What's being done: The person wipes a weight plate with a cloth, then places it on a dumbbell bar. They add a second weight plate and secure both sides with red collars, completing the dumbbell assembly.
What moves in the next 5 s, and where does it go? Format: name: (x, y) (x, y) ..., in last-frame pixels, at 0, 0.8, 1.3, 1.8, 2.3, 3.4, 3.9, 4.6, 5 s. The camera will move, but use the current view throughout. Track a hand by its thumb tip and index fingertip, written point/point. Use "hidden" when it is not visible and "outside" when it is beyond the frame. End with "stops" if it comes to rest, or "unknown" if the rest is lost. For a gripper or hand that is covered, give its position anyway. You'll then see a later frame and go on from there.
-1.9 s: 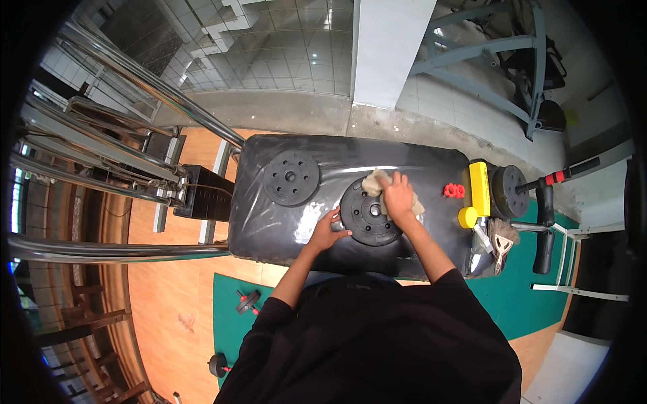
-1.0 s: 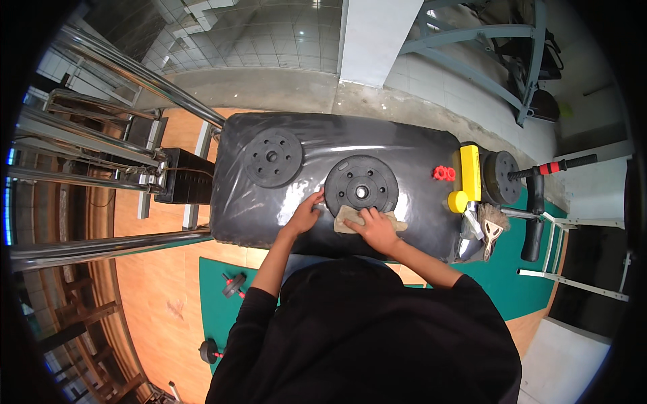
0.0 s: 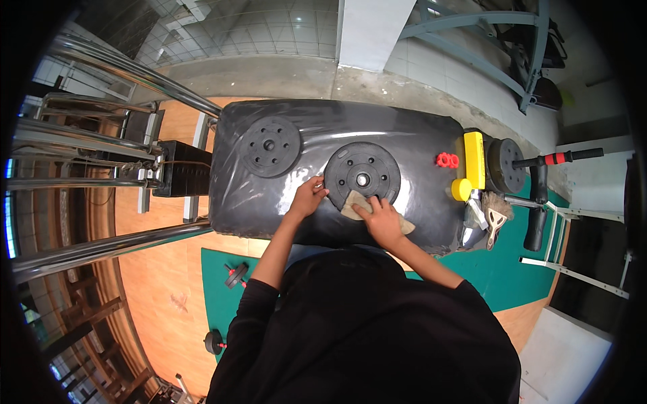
beige cleaning cloth: (362, 208) (392, 207) (392, 211) (386, 211) (375, 213) (369, 181) (378, 150) (390, 223) (417, 194)
left hand: (327, 192)/(323, 179) (329, 191)/(324, 177) (329, 191)/(324, 177) (330, 190)/(325, 176) (328, 190)/(324, 177) (325, 189)/(322, 178) (325, 191)/(320, 178) (322, 189)/(317, 181) (326, 196)/(323, 193)
right hand: (367, 216)/(354, 205) (373, 213)/(357, 204) (363, 208)/(358, 198) (390, 208)/(376, 196) (365, 216)/(350, 207) (338, 175)/(334, 161) (379, 140)/(373, 130) (392, 202)/(396, 198) (408, 183)/(426, 170)

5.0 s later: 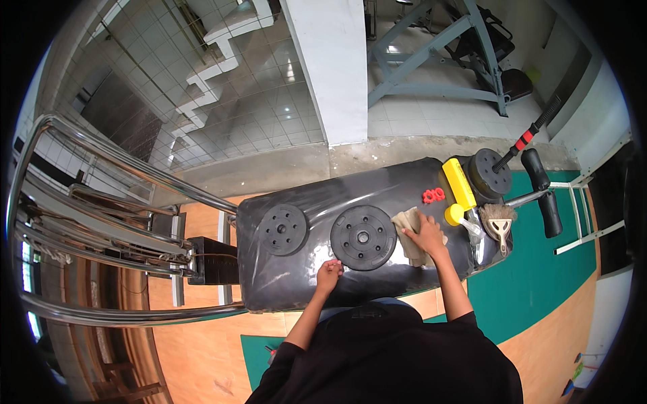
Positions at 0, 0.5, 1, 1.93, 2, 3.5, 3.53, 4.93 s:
black weight plate: (363, 237) (367, 240) (352, 273) (290, 239) (288, 237) (280, 230) stops
black and red dumbbell bar: (525, 140) (525, 140) (525, 140) (525, 140) (525, 140) (525, 140) (524, 142) (554, 199)
left hand: (340, 262)/(338, 261) (349, 271)/(352, 273) (330, 281)/(347, 291) (286, 253)/(272, 253) (282, 250)/(271, 252) (497, 188)/(488, 181) (496, 183)/(485, 174) (528, 210)/(526, 211)
right hand: (405, 229)/(418, 212) (349, 229)/(368, 206) (330, 262)/(350, 241) (292, 220)/(311, 210) (293, 220)/(311, 209) (464, 310)/(464, 307) (468, 305)/(468, 302) (538, 252)/(538, 237)

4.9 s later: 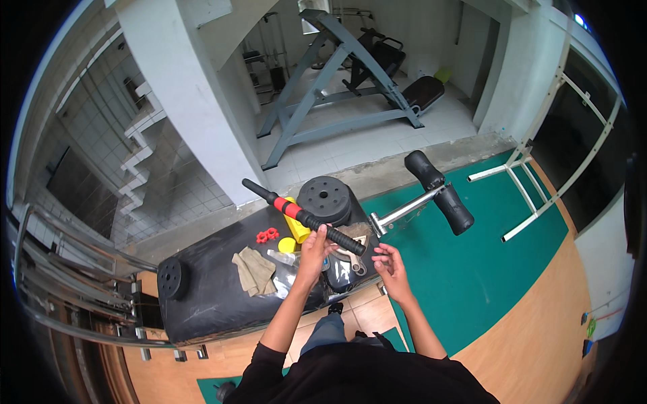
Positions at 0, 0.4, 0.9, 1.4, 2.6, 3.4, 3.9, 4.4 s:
black weight plate: (172, 278) (172, 278) (172, 278) (172, 278) (172, 278) (171, 276) (205, 259) (203, 259)
black and red dumbbell bar: (291, 210) (210, 330) (196, 384) outside (155, 341) (138, 333) (141, 330) (143, 336)
left hand: (321, 225)/(331, 226) (280, 328)/(280, 319) (249, 384)/(241, 374) (232, 400)/(210, 386) (188, 355)/(184, 356) (171, 344)/(169, 347) (174, 341)/(172, 344) (175, 348)/(174, 353)
right hand: (374, 263)/(378, 247) (316, 342)/(305, 337) (255, 376)/(261, 370) (254, 382)/(258, 377) (212, 307)/(215, 287) (193, 301)/(187, 275) (220, 287)/(224, 257) (189, 306)/(188, 278)

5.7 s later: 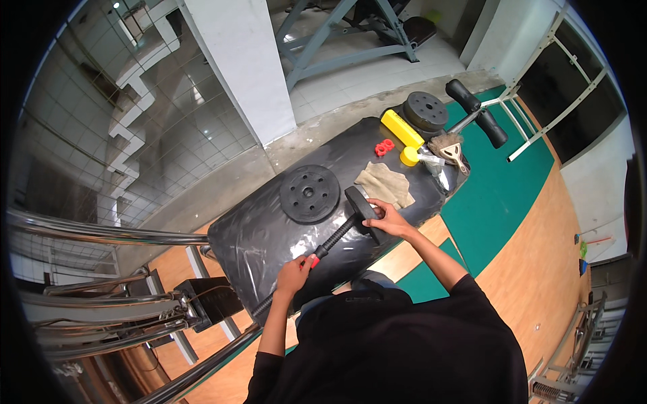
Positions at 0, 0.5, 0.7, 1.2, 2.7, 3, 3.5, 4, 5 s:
black weight plate: (364, 214) (362, 215) (362, 216) (353, 226) (351, 239) (352, 240) (349, 241) (348, 242) (356, 227)
black and red dumbbell bar: (307, 264) (310, 257) (326, 244) (332, 246) (336, 264) (334, 268) (327, 265) (327, 264) (331, 245)
black weight plate: (427, 108) (427, 108) (427, 108) (427, 108) (427, 99) (397, 161) (375, 199) (361, 207) (367, 218)
left hand: (313, 257)/(308, 266) (318, 247)/(312, 257) (328, 231)/(327, 245) (334, 231)/(337, 244) (334, 249)/(341, 258) (332, 253)/(340, 262) (326, 252)/(330, 262) (321, 249)/(330, 261) (327, 229)/(329, 242)
right hand: (363, 223)/(364, 200) (361, 220)/(361, 202) (358, 217)/(360, 202) (389, 180)/(390, 158) (438, 111)/(432, 96) (407, 167)/(402, 149) (379, 214)/(385, 197) (368, 221)/(369, 202) (362, 203)/(372, 194)

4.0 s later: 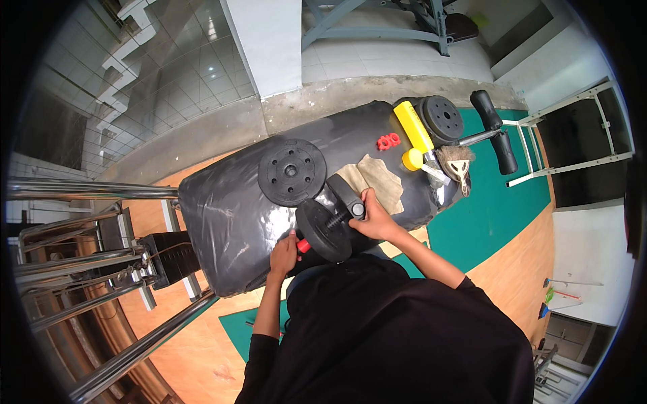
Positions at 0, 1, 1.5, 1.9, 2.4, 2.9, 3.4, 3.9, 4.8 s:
black weight plate: (322, 231) (335, 218) (323, 225) (319, 231) (324, 226) (339, 242) (343, 244) (340, 227) (336, 203)
black and red dumbbell bar: (294, 249) (303, 231) (297, 237) (294, 241) (301, 234) (299, 238) (291, 238) (291, 238) (307, 228)
black weight plate: (346, 202) (349, 211) (339, 219) (334, 224) (339, 219) (352, 230) (357, 237) (354, 219) (348, 193)
black weight plate: (443, 117) (443, 117) (443, 117) (435, 118) (447, 111) (307, 190) (312, 197) (288, 206) (214, 256)
left hand: (292, 232)/(299, 246) (303, 214)/(302, 227) (302, 216)/(297, 233) (302, 223)/(293, 234) (304, 219)/(298, 228) (297, 227)/(292, 222) (333, 230)/(304, 203) (290, 217)/(284, 217) (216, 258)/(213, 261)
right hand: (348, 220)/(355, 199) (348, 194)/(361, 186) (431, 137)/(434, 125) (428, 145)/(435, 114) (449, 109)/(454, 105) (320, 182)/(320, 170) (310, 202)/(321, 190) (312, 208)/(313, 197) (314, 242)/(301, 223)

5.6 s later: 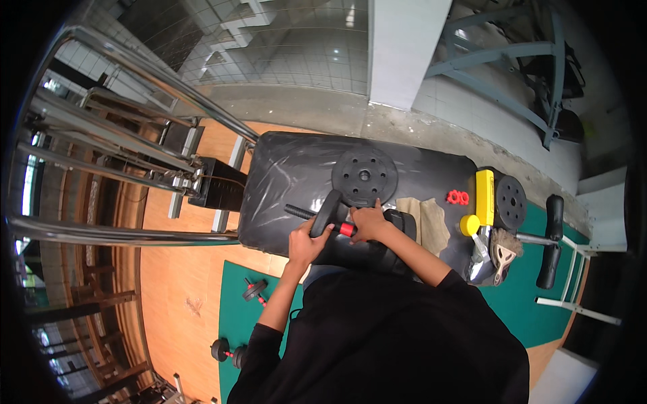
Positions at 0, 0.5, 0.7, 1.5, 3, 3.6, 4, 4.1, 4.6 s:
black weight plate: (391, 240) (371, 244) (368, 242) (365, 247) (372, 254) (375, 257) (378, 253) (378, 252) (384, 259)
black and red dumbbell bar: (350, 230) (341, 234) (337, 233) (334, 237) (348, 238) (350, 238) (349, 237) (348, 237) (354, 241)
black weight plate: (406, 234) (386, 247) (384, 246) (381, 251) (386, 262) (390, 265) (392, 260) (392, 259) (406, 269)
left hand: (329, 227)/(317, 219) (321, 226)/(300, 214) (323, 224)/(295, 207) (318, 223)/(292, 210) (328, 220)/(316, 209) (336, 214)/(324, 206) (321, 210)/(321, 207) (321, 211)/(322, 209) (328, 216)/(329, 209)
right hand: (353, 242)/(354, 216) (493, 192)/(499, 184) (489, 223)/(505, 201) (491, 224)/(504, 201) (375, 243)/(395, 227) (383, 251)/(409, 245) (384, 238)/(404, 231) (394, 237)/(403, 229) (437, 243)/(422, 232)

